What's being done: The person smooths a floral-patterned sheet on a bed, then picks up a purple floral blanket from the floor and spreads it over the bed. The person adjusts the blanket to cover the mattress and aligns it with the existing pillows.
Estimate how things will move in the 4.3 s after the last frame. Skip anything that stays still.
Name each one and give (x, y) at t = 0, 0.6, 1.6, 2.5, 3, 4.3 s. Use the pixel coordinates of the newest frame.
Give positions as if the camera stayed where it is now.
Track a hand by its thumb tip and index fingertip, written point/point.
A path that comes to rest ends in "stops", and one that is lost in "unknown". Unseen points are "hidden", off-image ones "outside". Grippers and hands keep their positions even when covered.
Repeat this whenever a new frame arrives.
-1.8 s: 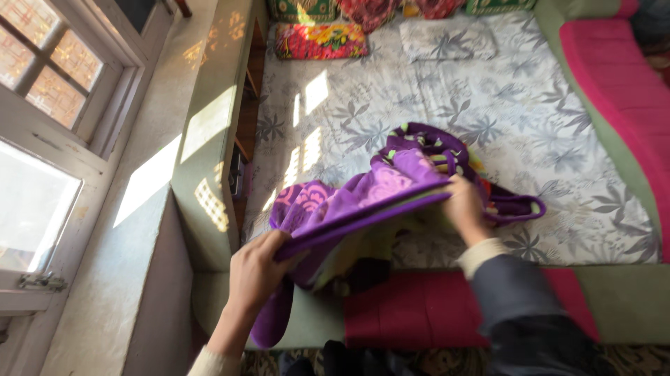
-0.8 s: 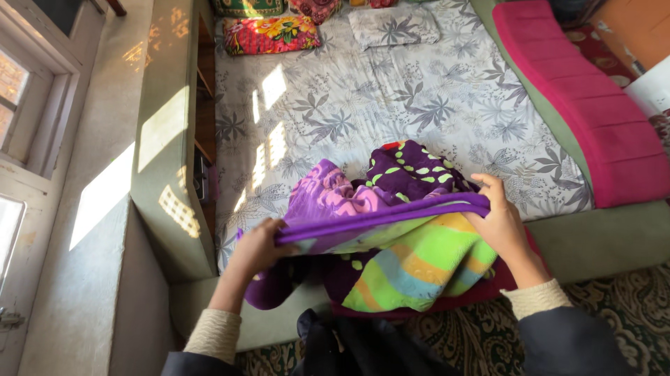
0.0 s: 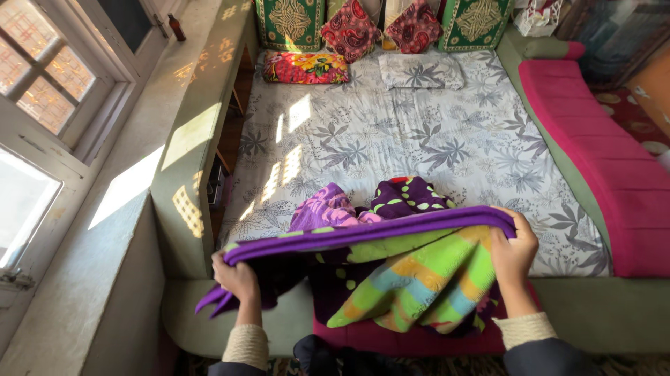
purple floral blanket: (377, 256) (458, 234) (342, 179) (355, 239) (357, 244) (389, 222)
left hand: (235, 259)/(228, 252) (194, 207)/(174, 218) (263, 125)/(233, 93) (265, 261)/(261, 252) (227, 258)/(222, 261) (447, 273)/(441, 271)
right hand: (497, 226)/(496, 208) outside (414, 116)/(419, 97) (346, 269)/(346, 266) (353, 271)/(351, 272) (488, 275)/(475, 277)

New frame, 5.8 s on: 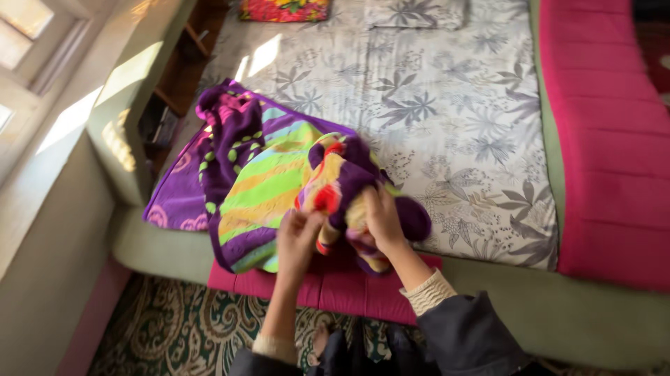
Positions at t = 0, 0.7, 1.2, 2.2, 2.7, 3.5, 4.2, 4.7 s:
purple floral blanket: (283, 183) (259, 211) (234, 217) (264, 220) (326, 230) (426, 261) (440, 276) (417, 264)
left hand: (321, 215)/(315, 217) (254, 183)/(275, 174) (297, 242)/(269, 194) (254, 271)/(276, 258) (350, 322)/(378, 300) (409, 339)/(388, 328) (494, 366)/(486, 353) (482, 335)/(473, 330)
right hand: (367, 188)/(356, 183) (398, 245)/(396, 231) (365, 187)/(347, 182) (345, 268)/(335, 266) (388, 241)/(370, 237) (504, 252)/(488, 256) (480, 295)/(454, 338) (475, 235)/(446, 232)

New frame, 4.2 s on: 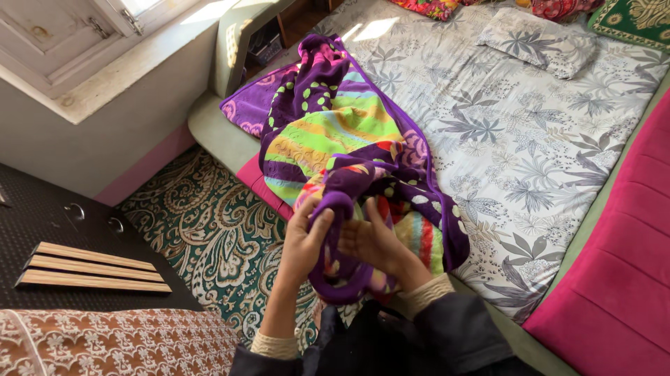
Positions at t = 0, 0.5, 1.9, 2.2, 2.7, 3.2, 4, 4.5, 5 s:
purple floral blanket: (340, 162) (341, 165) (339, 151) (331, 153) (323, 158) (325, 164) (331, 169) (315, 161) (311, 158)
left hand: (330, 215)/(332, 210) (340, 205)/(340, 205) (343, 201)/(343, 191) (335, 215)/(337, 199) (274, 188)/(283, 195) (362, 228)/(335, 199) (332, 237)/(327, 219) (286, 205)/(294, 195) (336, 225)/(323, 215)
right hand: (370, 207)/(338, 228) (407, 188)/(391, 180) (381, 195)/(366, 196) (413, 191)/(395, 197) (452, 153)/(430, 153) (367, 205)/(346, 212) (473, 182)/(468, 184) (357, 201)/(352, 197) (335, 235)/(333, 224)

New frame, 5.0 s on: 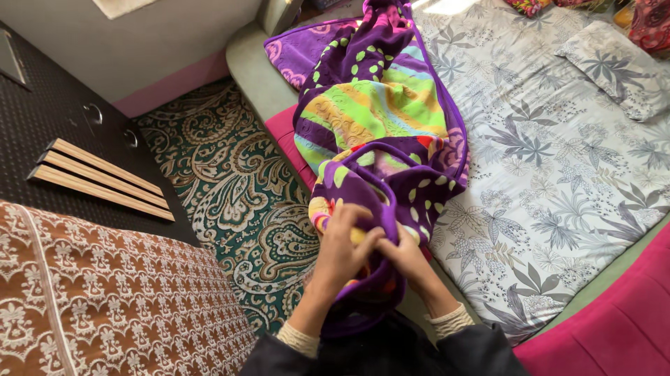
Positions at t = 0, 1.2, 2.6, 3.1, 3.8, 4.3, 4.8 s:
purple floral blanket: (372, 151) (380, 153) (382, 200) (498, 321) (478, 290) outside outside
left hand: (382, 234)/(370, 218) (313, 179)/(331, 179) (445, 341)/(459, 314) outside outside outside outside
right hand: (374, 240)/(372, 225) (454, 203)/(448, 193) (465, 295)/(444, 292) outside outside outside outside

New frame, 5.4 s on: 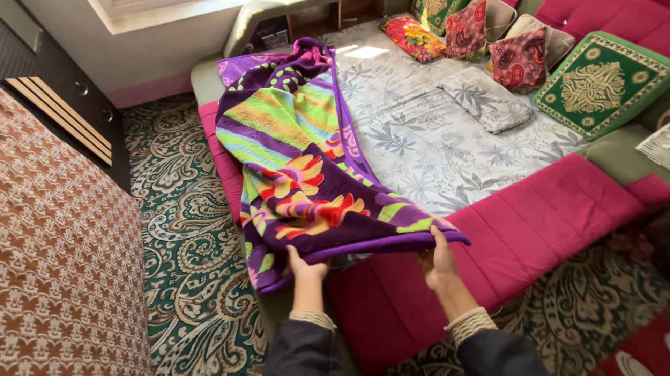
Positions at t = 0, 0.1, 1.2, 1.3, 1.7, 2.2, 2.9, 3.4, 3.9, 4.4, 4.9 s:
purple floral blanket: (304, 162) (309, 165) (365, 153) (363, 153) (364, 163) (363, 169) (380, 183) (369, 184) (370, 180) (329, 143) (329, 143)
left hand: (288, 246)/(307, 241) (283, 237)/(296, 231) (431, 241)/(429, 251) (434, 237)/(430, 247) (388, 246)/(395, 241) (340, 281)/(334, 286) (387, 268)/(383, 268) (428, 237)/(427, 237) (437, 215)/(437, 216) (428, 218)/(426, 214) (310, 313)/(307, 300)
right hand: (433, 228)/(423, 227) (443, 217)/(433, 216) (471, 220)/(479, 205) (452, 253)/(445, 221) (443, 233)/(436, 217) (441, 251)/(429, 239) (506, 244)/(503, 244) (496, 233)/(490, 245) (507, 226)/(509, 231) (521, 180)/(516, 176) (456, 174)/(445, 170)

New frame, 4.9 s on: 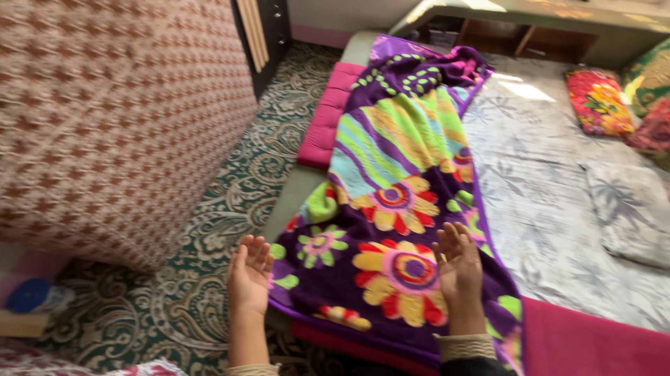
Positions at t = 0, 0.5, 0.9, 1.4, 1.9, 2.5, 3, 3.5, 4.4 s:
left hand: (242, 248)/(251, 239) (155, 203)/(165, 197) (118, 154)/(129, 150) (91, 92)/(104, 92) (163, 39)/(171, 40) outside outside outside outside
right hand: (464, 236)/(458, 227) (352, 173)/(351, 168) (293, 129)/(292, 127) (263, 102)/(263, 101) (293, 70)/(290, 69) (339, 26)/(335, 21) (362, 21)/(362, 16) outside outside

